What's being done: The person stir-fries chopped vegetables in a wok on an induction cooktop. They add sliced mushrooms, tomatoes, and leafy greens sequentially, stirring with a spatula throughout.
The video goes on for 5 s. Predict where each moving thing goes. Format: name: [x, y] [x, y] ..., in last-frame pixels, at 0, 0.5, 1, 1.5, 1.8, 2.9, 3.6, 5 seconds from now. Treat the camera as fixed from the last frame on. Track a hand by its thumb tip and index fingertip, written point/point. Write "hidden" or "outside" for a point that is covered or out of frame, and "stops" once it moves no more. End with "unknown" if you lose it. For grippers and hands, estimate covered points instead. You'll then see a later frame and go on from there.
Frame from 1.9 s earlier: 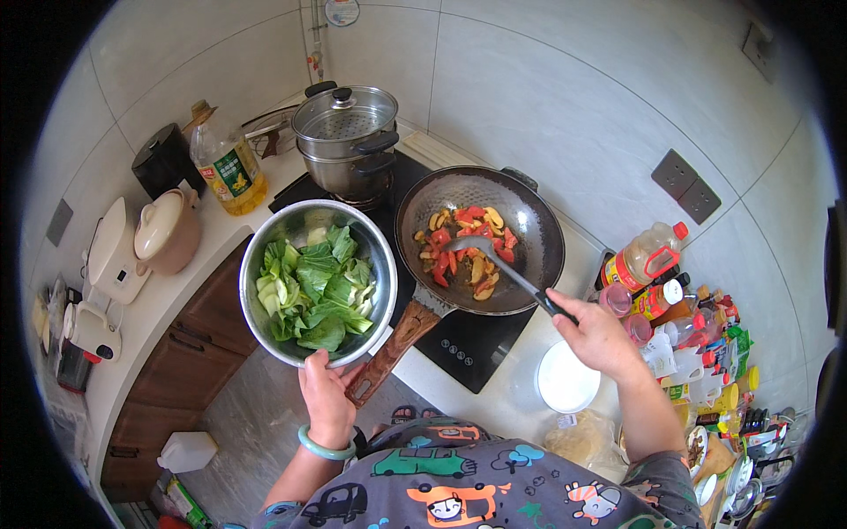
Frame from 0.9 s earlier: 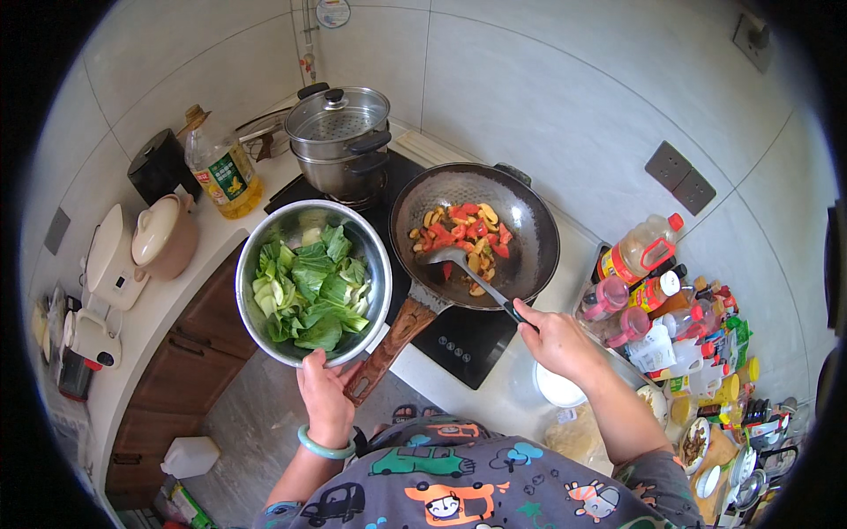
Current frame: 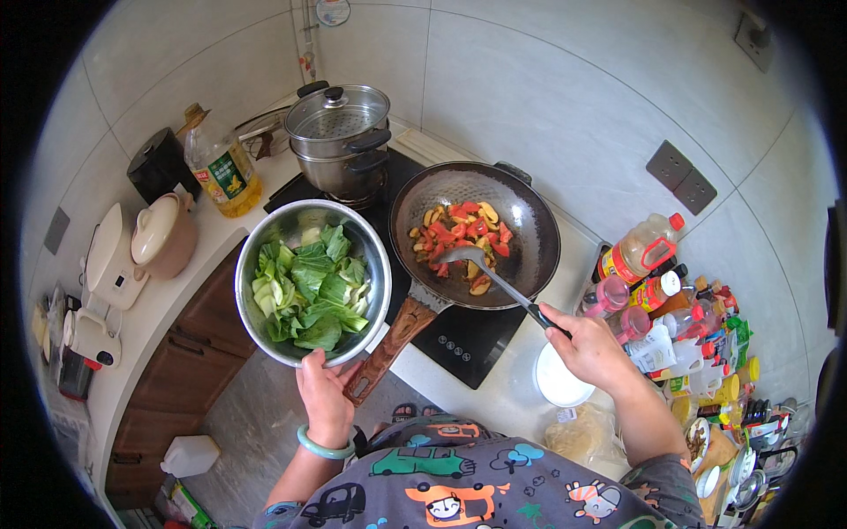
stainless steel bowl: [314, 283] [312, 283] [310, 283] [313, 284] [314, 283] [315, 283] [316, 285] [347, 240]
metal ladle with black handle: [503, 283] [493, 280] [475, 249] [544, 276] [532, 248] [538, 241] [535, 283] [506, 248]
chopped leafy greens: [311, 287] [309, 287] [309, 287] [310, 288] [312, 287] [313, 287] [314, 289] [337, 241]
left hand: [316, 349]/[322, 338] [315, 349]/[321, 340] [314, 350]/[320, 340] [315, 350]/[321, 340] [316, 348]/[322, 338] [317, 349]/[325, 336] [316, 351]/[322, 340] [327, 299]/[343, 295]
right hand: [551, 334]/[543, 309] [538, 332]/[531, 306] [522, 285]/[512, 263] [600, 307]/[587, 288] [565, 271]/[558, 253] [588, 261]/[572, 243] [601, 298]/[585, 285] [529, 285]/[531, 262]

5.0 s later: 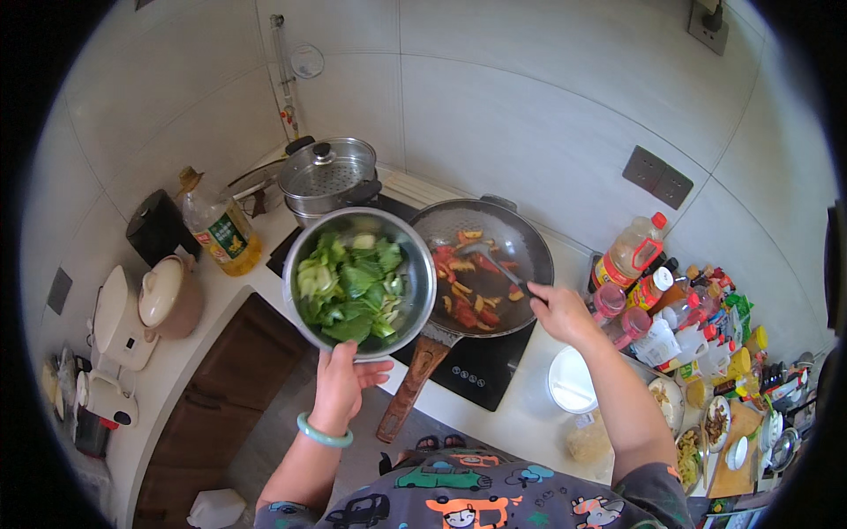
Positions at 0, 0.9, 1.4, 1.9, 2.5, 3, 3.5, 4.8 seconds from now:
stainless steel bowl: [360, 283] [430, 182] [458, 207] [441, 215] [475, 214] [633, 325] [742, 426] [760, 413]
metal ladle with black handle: [506, 271] [517, 285] [527, 296] [538, 308] stops
chopped leafy greens: [349, 286] [468, 278] stops
left hand: [348, 340]/[361, 335] [398, 225]/[382, 196] [418, 262]/[424, 243] [415, 279]/[418, 267] [401, 251]/[411, 258] [540, 347]/[539, 350] [677, 455]/[673, 449] [717, 458]/[709, 450]
right hand: [532, 300]/[530, 280] [536, 337]/[535, 314] [462, 267]/[460, 252] [415, 251]/[414, 243] [533, 269]/[533, 266] [657, 372]/[647, 360] [725, 460]/[719, 460] [752, 429]/[752, 427]

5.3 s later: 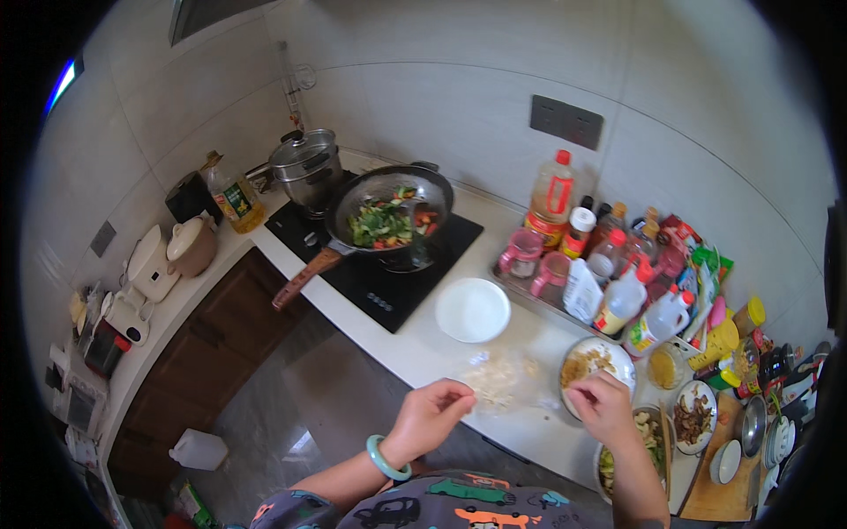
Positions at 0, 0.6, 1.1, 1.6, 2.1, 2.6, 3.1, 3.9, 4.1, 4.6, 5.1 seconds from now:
metal ladle with black handle: [414, 231] [405, 221] [374, 200] [342, 216] [393, 193] [360, 211] [394, 208] [399, 181] [355, 201] [363, 206] [402, 187]
left hand: [472, 399]/[472, 396] [306, 305]/[294, 284] [314, 307]/[313, 301] [303, 299]/[311, 290] [304, 297]/[311, 289] [304, 298]/[311, 289] [309, 299]/[318, 290] stops
right hand: [571, 396]/[577, 388] [432, 271]/[414, 258] [394, 224]/[392, 214] [384, 260]/[375, 249] [400, 206]/[404, 196] [409, 254]/[396, 242] [415, 232]/[409, 223] [402, 189]/[406, 183] [380, 226]/[374, 217] [412, 236]/[405, 226] [415, 208]/[411, 198]

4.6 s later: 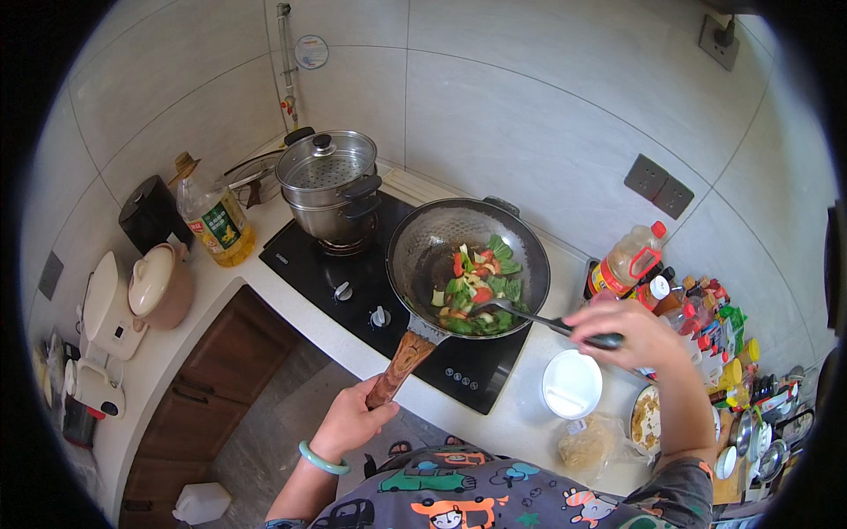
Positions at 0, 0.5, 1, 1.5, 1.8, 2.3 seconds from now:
metal ladle with black handle: [540, 320] [532, 262] [538, 268] [477, 301] [543, 328] [538, 261]
right hand: [584, 351]/[578, 340] [532, 282]/[529, 269] [551, 275]/[552, 268] [500, 327]/[492, 316] [589, 372]/[582, 360] [543, 271]/[547, 266]

